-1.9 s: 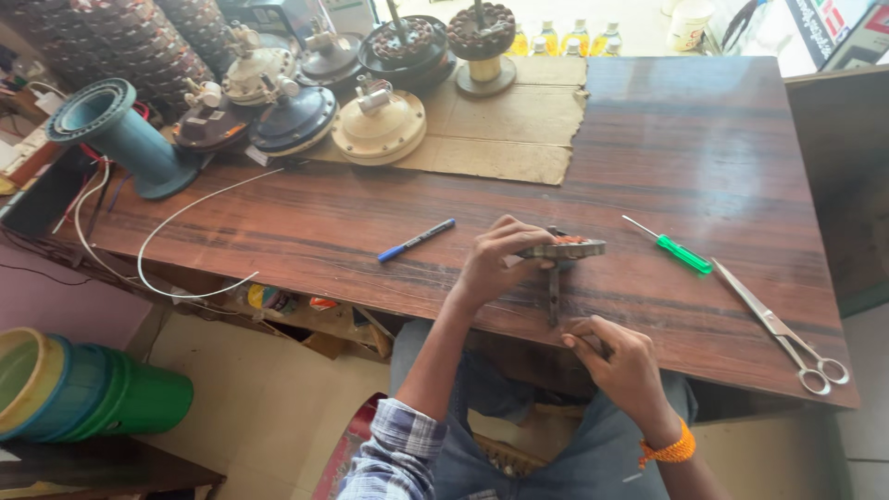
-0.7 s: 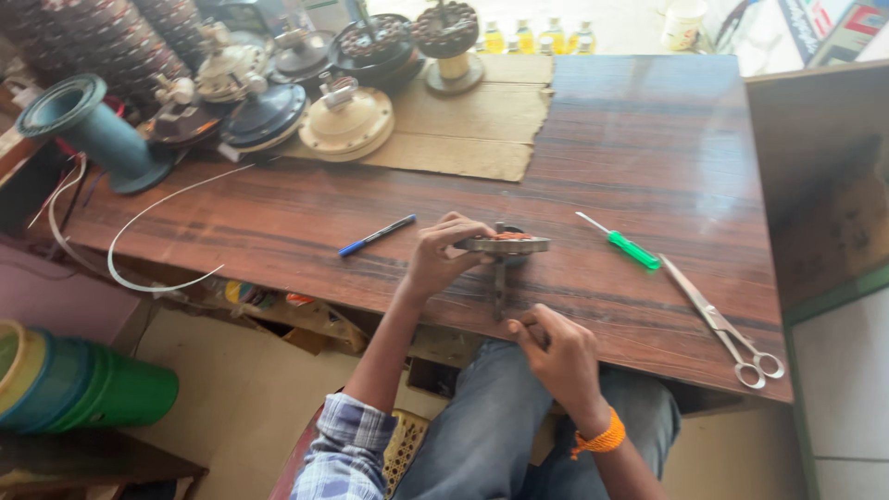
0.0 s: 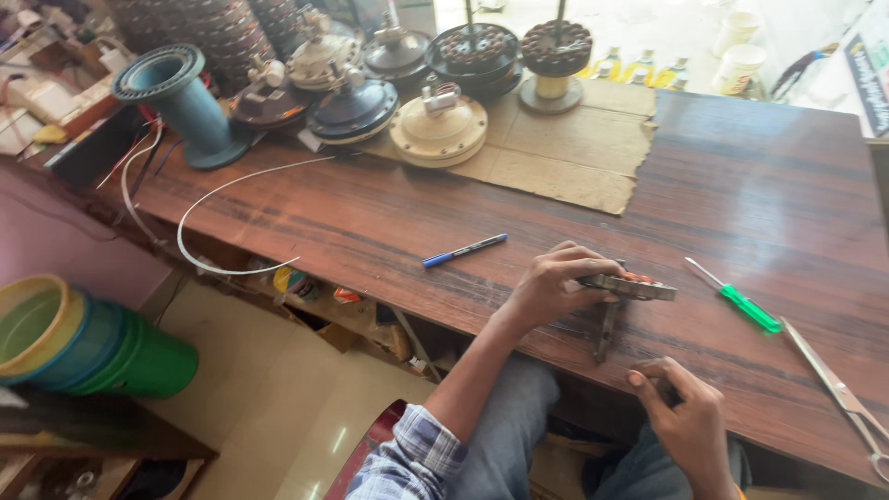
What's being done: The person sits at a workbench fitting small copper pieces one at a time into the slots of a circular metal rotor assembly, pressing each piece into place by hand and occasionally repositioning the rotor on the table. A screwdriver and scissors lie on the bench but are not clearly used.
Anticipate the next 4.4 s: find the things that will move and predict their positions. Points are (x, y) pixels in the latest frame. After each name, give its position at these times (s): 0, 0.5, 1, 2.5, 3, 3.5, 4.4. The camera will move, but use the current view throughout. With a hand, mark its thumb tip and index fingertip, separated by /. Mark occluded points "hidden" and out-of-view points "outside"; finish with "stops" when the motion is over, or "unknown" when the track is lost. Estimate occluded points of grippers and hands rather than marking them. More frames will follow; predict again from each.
circular metal rotor with copper windings and shaft: (622, 286) (626, 288) (631, 291) (637, 297) (642, 300) (640, 294) (636, 293)
left hand: (612, 298)/(619, 266) (614, 300)/(626, 268) (620, 302)/(635, 272) (630, 313)/(638, 281) (636, 314)/(647, 282) (655, 331)/(642, 263) (641, 280)/(662, 278)
right hand: (634, 374)/(642, 371) (663, 347)/(658, 336) (608, 328)/(622, 317) (671, 363)/(663, 360) (689, 296)/(684, 294) (659, 249)/(673, 247) (654, 310)/(650, 302)

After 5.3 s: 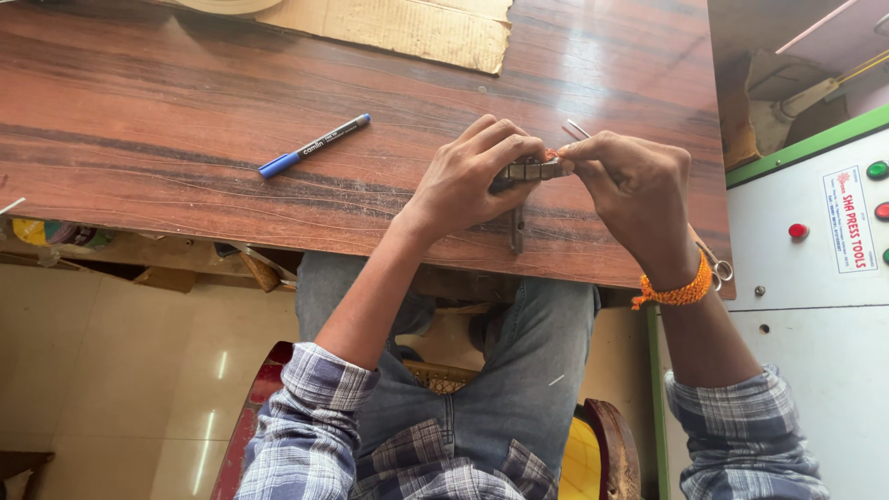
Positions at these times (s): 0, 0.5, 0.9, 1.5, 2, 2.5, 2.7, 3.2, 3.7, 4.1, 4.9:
left hand: (532, 187)/(540, 147) (533, 183)/(535, 153) (550, 137)/(547, 131) (520, 148)/(538, 138) (536, 182)/(542, 149) (531, 184)/(541, 148) (536, 190)/(543, 148) (535, 165)/(530, 104) (523, 153)/(536, 141) (527, 153)/(540, 141) (528, 193)/(538, 157)
right hand: (569, 154)/(563, 147) (573, 139)/(568, 136) (548, 120)/(550, 115) (527, 179)/(535, 172) (576, 197)/(570, 192) (562, 158)/(574, 155) (567, 146)/(579, 146) (539, 128)/(554, 125) (533, 156)/(537, 155) (528, 196)/(537, 191) (571, 196)/(587, 192)

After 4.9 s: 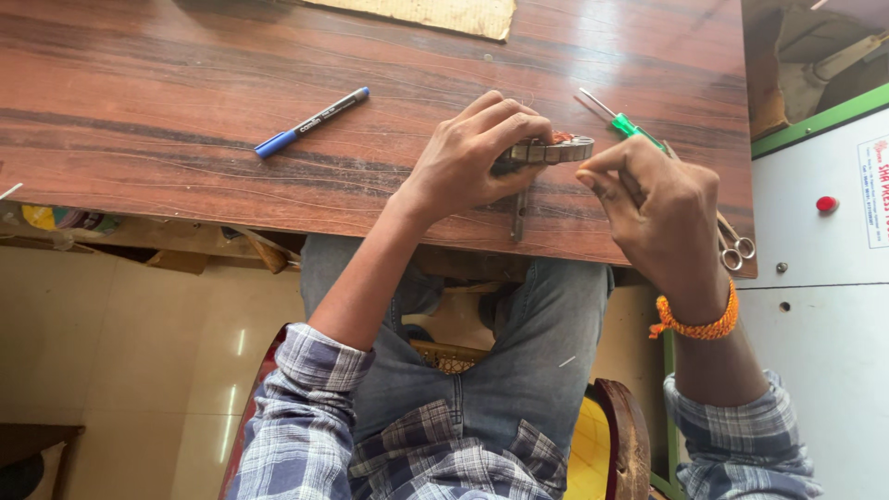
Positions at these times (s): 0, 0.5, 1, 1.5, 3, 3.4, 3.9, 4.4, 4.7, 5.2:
circular metal rotor with copper windings and shaft: (539, 151) (537, 150) (529, 151) (523, 150) (542, 155) (538, 147) (521, 154) (543, 144) (545, 151) (544, 154)
left hand: (537, 169)/(547, 129) (556, 177)/(548, 123) (545, 125)/(555, 112) (528, 131)/(547, 123) (542, 162)/(550, 132) (542, 115)/(529, 84) (528, 133)/(543, 120) (547, 124)/(553, 110) (553, 168)/(565, 131) (548, 169)/(556, 131)
right hand: (583, 171)/(600, 166) (564, 90)/(578, 89) (554, 112)/(569, 110) (538, 164)/(548, 160) (589, 144)/(603, 141) (551, 90)/(566, 85) (540, 143)/(547, 138) (528, 192)/(529, 192) (596, 189)/(601, 184) (590, 122)/(602, 126)

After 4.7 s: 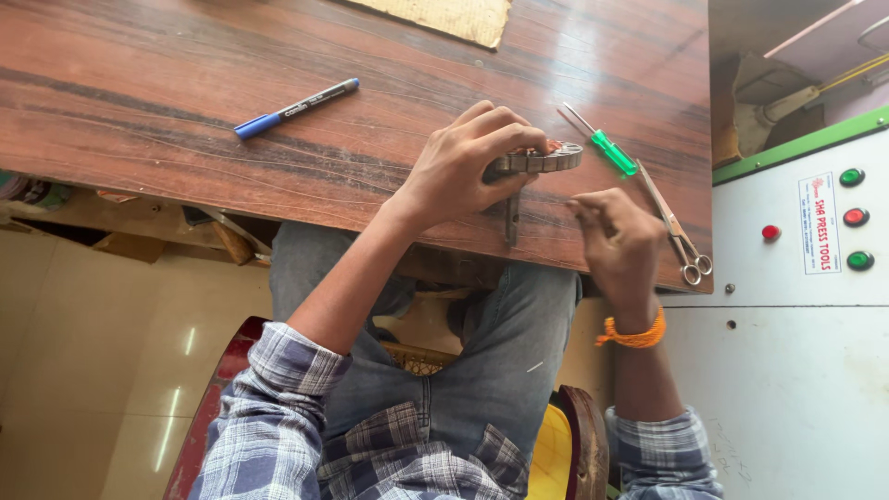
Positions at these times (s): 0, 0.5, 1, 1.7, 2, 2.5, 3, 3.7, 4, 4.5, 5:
circular metal rotor with copper windings and shaft: (529, 160) (528, 163) (528, 162) (511, 160) (511, 161) (526, 166) (518, 163) (527, 164) (518, 160) (520, 154) (528, 164)
left hand: (535, 177)/(550, 142) (530, 178)/(541, 141) (549, 129)/(543, 96) (504, 149)/(521, 137) (501, 152)/(519, 140) (531, 182)/(547, 145) (516, 180)/(530, 142) (531, 138)/(515, 77) (538, 141)/(542, 135) (527, 138)/(541, 128) (530, 179)/(545, 146)
right hand: (574, 201)/(578, 197) (574, 135)/(585, 140) (547, 95)/(562, 98) (521, 184)/(523, 180) (511, 200)/(512, 188) (553, 215)/(554, 211) (558, 163)/(564, 165) (552, 88)/(552, 93) (545, 98)/(552, 94) (519, 201)/(509, 197) (604, 193)/(605, 195)

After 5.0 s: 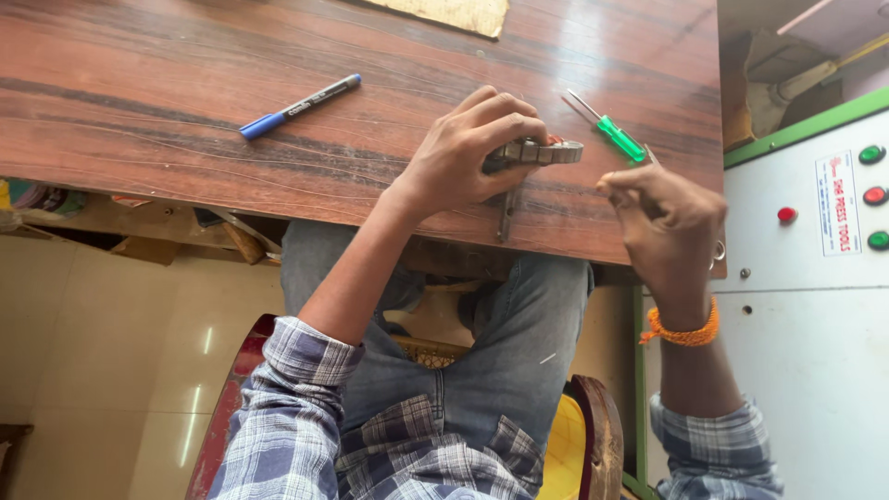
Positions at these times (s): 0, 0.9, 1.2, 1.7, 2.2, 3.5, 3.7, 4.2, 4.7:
left hand: (531, 167)/(545, 134) (536, 167)/(543, 137) (538, 165)/(545, 135) (548, 164)/(548, 125) (527, 128)/(542, 120) (529, 172)/(543, 139) (528, 175)/(539, 136) (555, 126)/(560, 108) (533, 143)/(546, 130)
right hand: (607, 179)/(607, 181) (591, 152)/(609, 163) (593, 166)/(613, 177) (574, 69)/(589, 74) (559, 103)/(567, 100) (590, 150)/(607, 161) (584, 117)/(602, 133) (563, 86)/(574, 88) (548, 152)/(550, 143)

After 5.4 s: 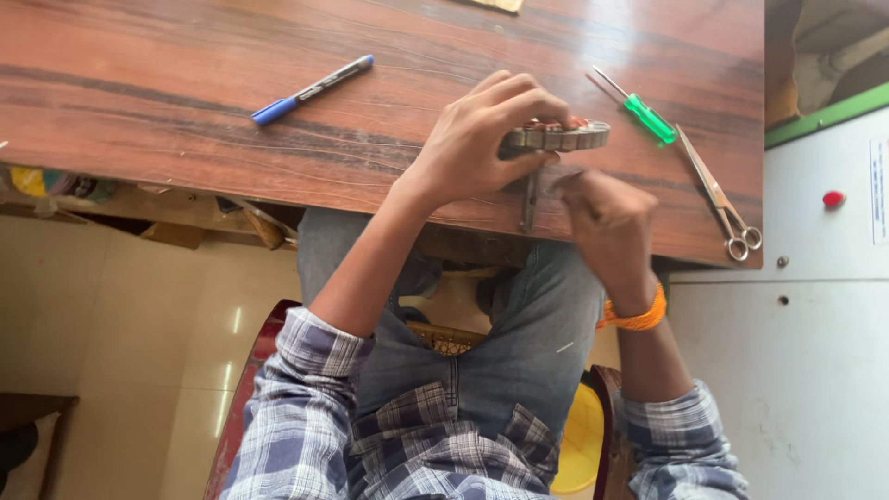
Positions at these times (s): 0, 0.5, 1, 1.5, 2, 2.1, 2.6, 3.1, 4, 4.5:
circular metal rotor with copper windings and shaft: (550, 136) (543, 141) (550, 134) (531, 136) (551, 134) (550, 135) (559, 141) (556, 143) (561, 137) (539, 140)
left hand: (549, 157)/(564, 114) (553, 159)/(562, 112) (555, 127)/(552, 62) (547, 118)/(562, 105) (549, 127)/(566, 106) (558, 166)/(581, 111) (555, 156)/(570, 114) (556, 158)/(567, 117) (576, 103)/(547, 63) (551, 121)/(566, 117)
right hand: (568, 189)/(564, 189) (599, 133)/(594, 133) (586, 74)/(581, 76) (564, 116)/(568, 103) (545, 189)/(546, 182) (551, 194)/(550, 187) (620, 155)/(634, 160) (617, 124)/(634, 129) (577, 64)/(591, 66) (565, 140)/(574, 129)

